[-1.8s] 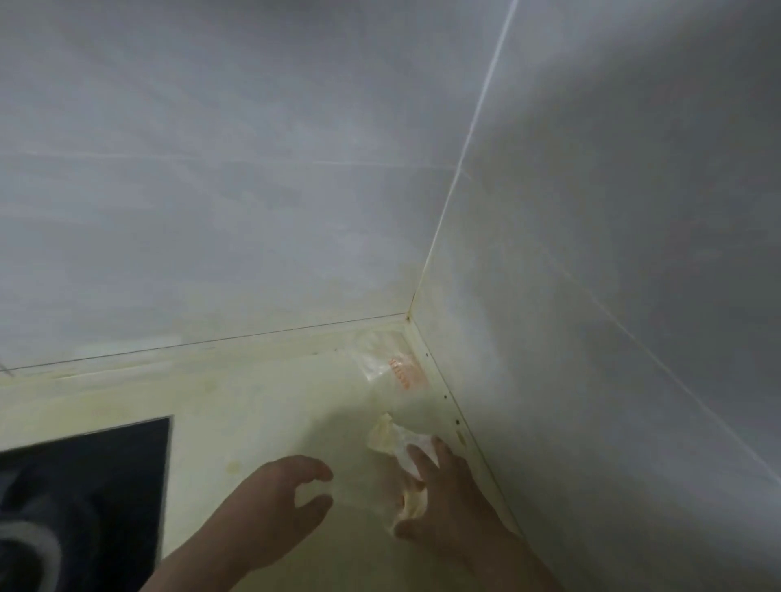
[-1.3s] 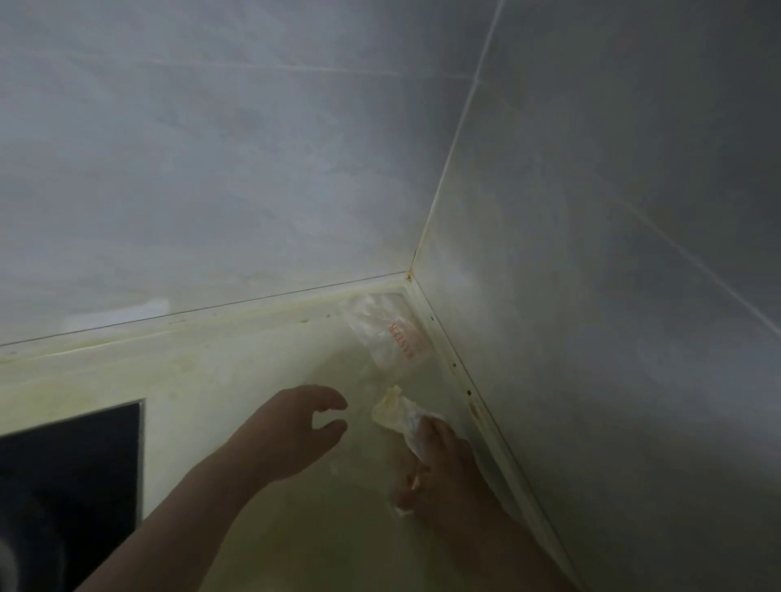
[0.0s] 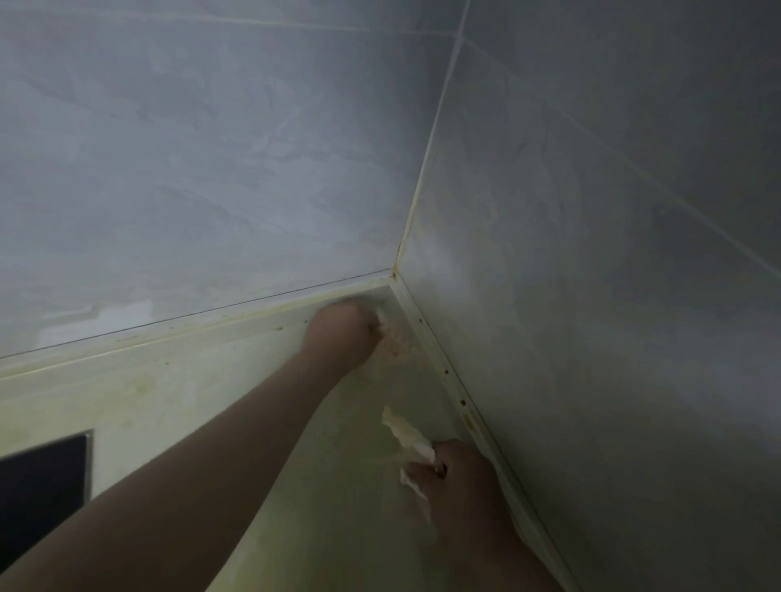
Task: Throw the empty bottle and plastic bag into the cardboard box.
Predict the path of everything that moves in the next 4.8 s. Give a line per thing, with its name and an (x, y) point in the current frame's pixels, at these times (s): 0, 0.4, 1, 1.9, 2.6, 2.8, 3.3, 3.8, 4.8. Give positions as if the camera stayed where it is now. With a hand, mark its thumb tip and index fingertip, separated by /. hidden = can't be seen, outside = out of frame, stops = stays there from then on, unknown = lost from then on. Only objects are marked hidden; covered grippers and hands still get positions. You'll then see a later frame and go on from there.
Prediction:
clear plastic bag with orange print: (388, 338) (343, 362) outside hidden hidden hidden hidden hidden hidden
crumpled yellowish-white plastic wrapper: (412, 449) (428, 455) (459, 587) hidden hidden hidden hidden hidden hidden
left hand: (378, 321)/(376, 322) (312, 370)/(306, 368) outside unknown
right hand: (406, 470)/(416, 479) (421, 470)/(439, 496) outside unknown

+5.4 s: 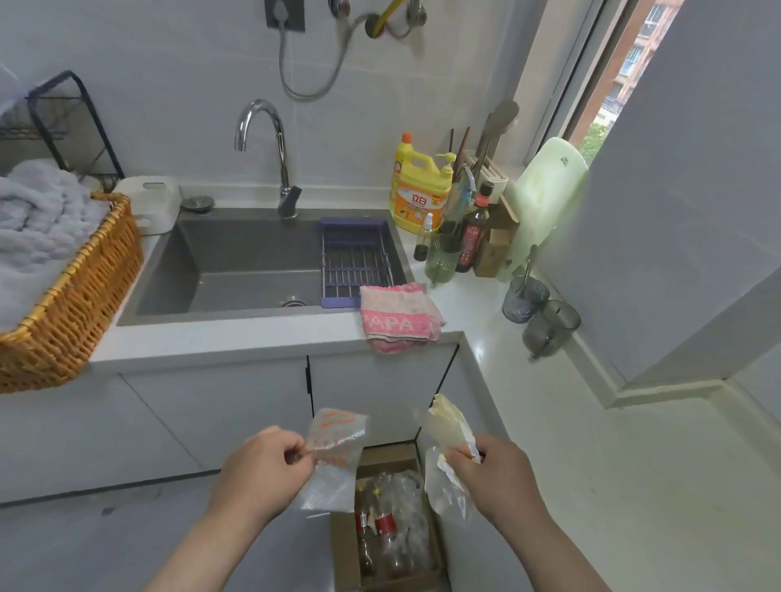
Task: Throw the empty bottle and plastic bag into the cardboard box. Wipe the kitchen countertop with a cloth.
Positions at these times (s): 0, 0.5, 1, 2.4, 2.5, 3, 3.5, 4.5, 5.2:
clear plastic bag with orange print: (332, 458) (367, 420) (371, 456) (381, 489) (382, 480) stops
crumpled yellowish-white plastic wrapper: (447, 452) (448, 417) (424, 466) (394, 524) (394, 517) stops
left hand: (314, 449)/(297, 472) (352, 410)/(340, 426) (363, 455)/(351, 466) (376, 490)/(375, 500) (378, 482)/(377, 492) (373, 422)/(375, 416) (380, 373)/(386, 367) (370, 290)/(372, 289) (377, 288)/(366, 289)
right hand: (454, 455)/(475, 475) (449, 420)/(462, 434) (427, 466)/(434, 483) (398, 519)/(403, 512) (399, 506)/(402, 499) (422, 434)/(420, 425) (435, 381)/(435, 371) (447, 311)/(444, 302) (410, 287)/(417, 281)

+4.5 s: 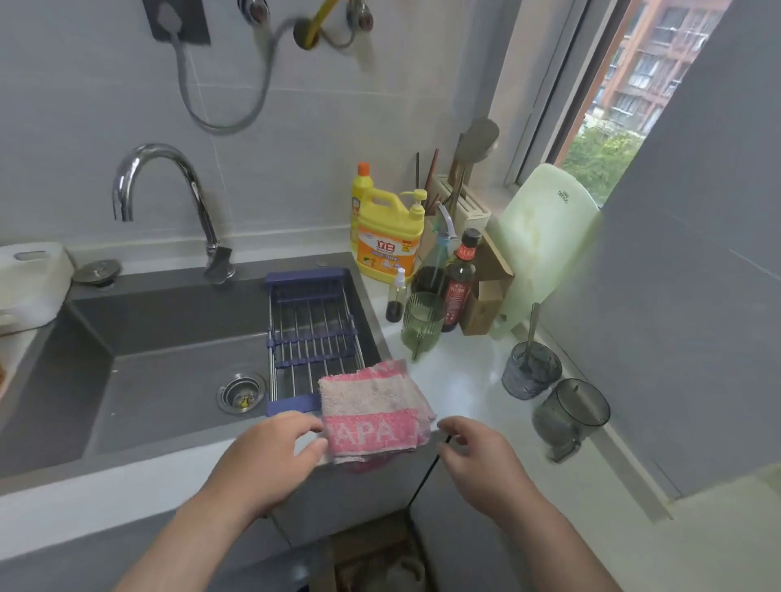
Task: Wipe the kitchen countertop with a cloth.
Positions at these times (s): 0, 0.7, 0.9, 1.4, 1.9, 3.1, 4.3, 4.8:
pink and white cloth: (375, 414) (366, 413) (368, 411) (360, 378) (400, 481) hidden hidden hidden
left hand: (325, 432)/(330, 421) (341, 381)/(327, 383) (341, 380)/(336, 379) (357, 341)/(355, 338) (405, 436)/(442, 428) unknown
right hand: (440, 440)/(434, 419) (385, 378)/(394, 363) (388, 383)/(397, 364) (391, 378)/(392, 360) (437, 506)/(461, 429) unknown

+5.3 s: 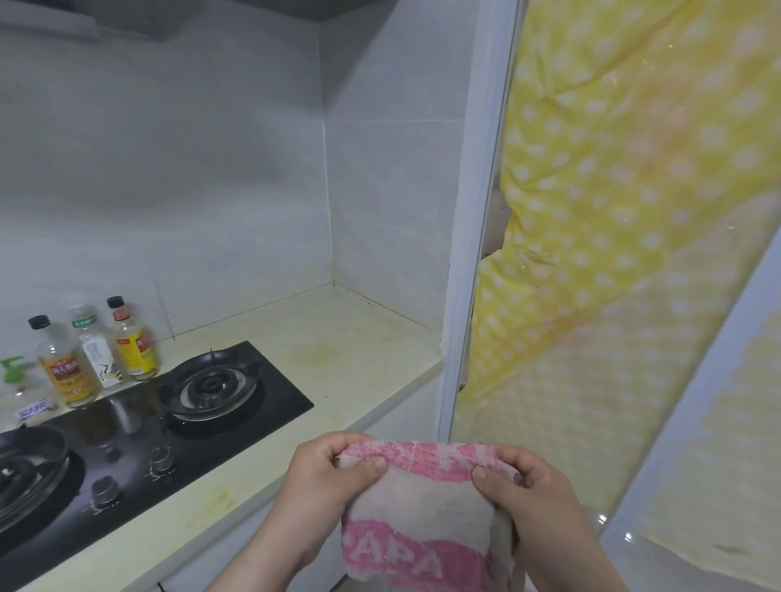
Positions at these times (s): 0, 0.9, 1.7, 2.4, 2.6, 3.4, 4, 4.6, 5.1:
pink and white cloth: (423, 513) (437, 370) (441, 339) (418, 351) (416, 352) (413, 358) (406, 355) (391, 345) (387, 344)
left hand: (384, 462)/(386, 458) (413, 364)/(415, 359) (428, 344)/(420, 349) (397, 350)/(403, 348) (401, 353)/(404, 353) (416, 359)/(392, 348) (403, 355)/(379, 341) (390, 346)/(368, 330) (387, 346)/(364, 330)
right hand: (469, 481)/(469, 463) (464, 359)/(464, 354) (453, 326)/(449, 321) (424, 344)/(417, 328) (421, 346)/(416, 340) (416, 359)/(408, 346) (402, 353)/(396, 336) (383, 345)/(380, 328) (380, 345)/(377, 325)

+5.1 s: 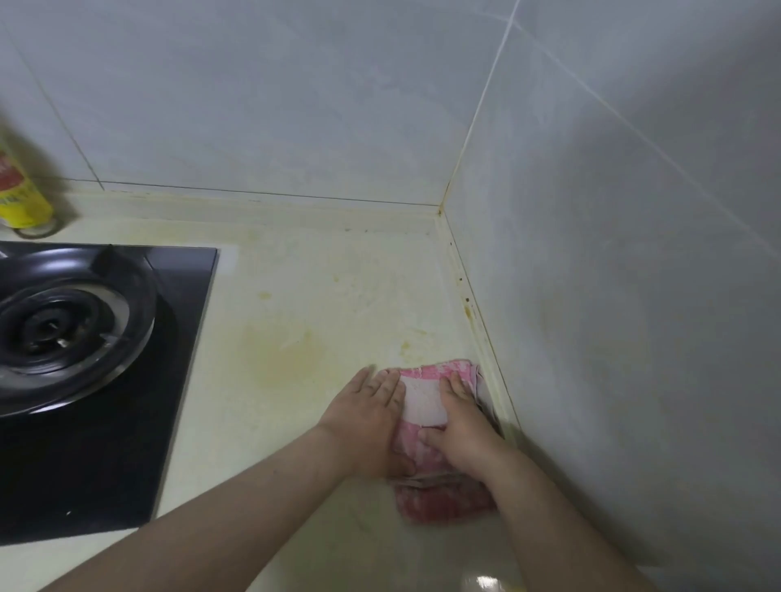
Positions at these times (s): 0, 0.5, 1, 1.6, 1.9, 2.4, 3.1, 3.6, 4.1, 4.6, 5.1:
pink and white cloth: (430, 439) (420, 386) (415, 356) (413, 352) (412, 329) (402, 281) (402, 270) (398, 293) (395, 311) (403, 222) (419, 227)
left hand: (419, 459)/(406, 372) (401, 397)/(389, 338) (402, 363)/(396, 302) (405, 365)/(396, 297) (404, 338)/(395, 276) (392, 286)/(383, 234) (389, 269)/(388, 239) (371, 319)/(373, 293) (372, 329)/(363, 323) (376, 295)/(373, 264) (353, 238)/(365, 262)
right hand: (417, 425)/(448, 367) (408, 376)/(438, 327) (403, 345)/(432, 302) (402, 344)/(431, 300) (397, 319)/(426, 279) (389, 271)/(416, 239) (388, 259)/(409, 230) (386, 284)/(407, 256) (388, 308)/(407, 268) (410, 220)/(405, 204) (425, 271)/(436, 236)

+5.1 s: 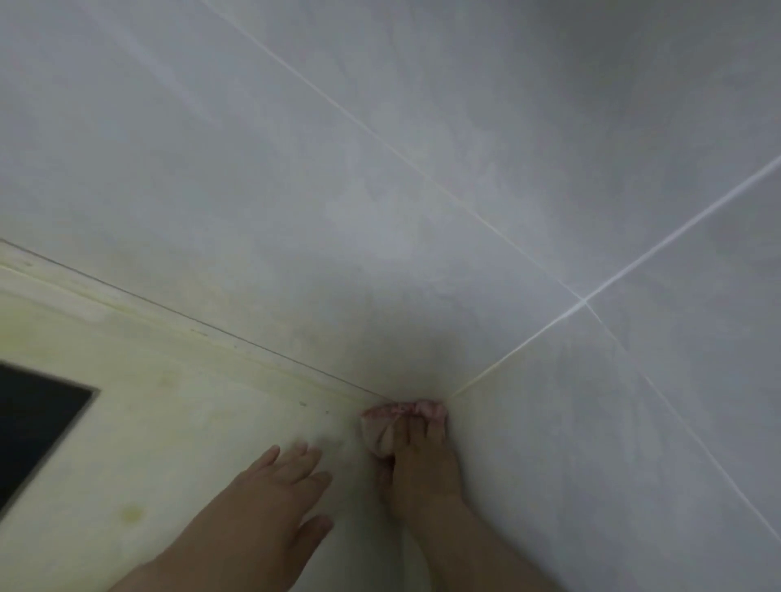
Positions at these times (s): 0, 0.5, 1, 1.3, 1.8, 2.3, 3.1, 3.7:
pink and white cloth: (393, 430) (380, 427) (378, 510) (376, 535) outside outside outside outside
left hand: (335, 492)/(325, 501) (311, 507)/(320, 514) (320, 577)/(317, 559) outside/(286, 585) outside outside outside outside
right hand: (384, 500)/(408, 449) (371, 433)/(390, 439) (378, 515)/(398, 532) (375, 502)/(403, 525) outside outside outside outside

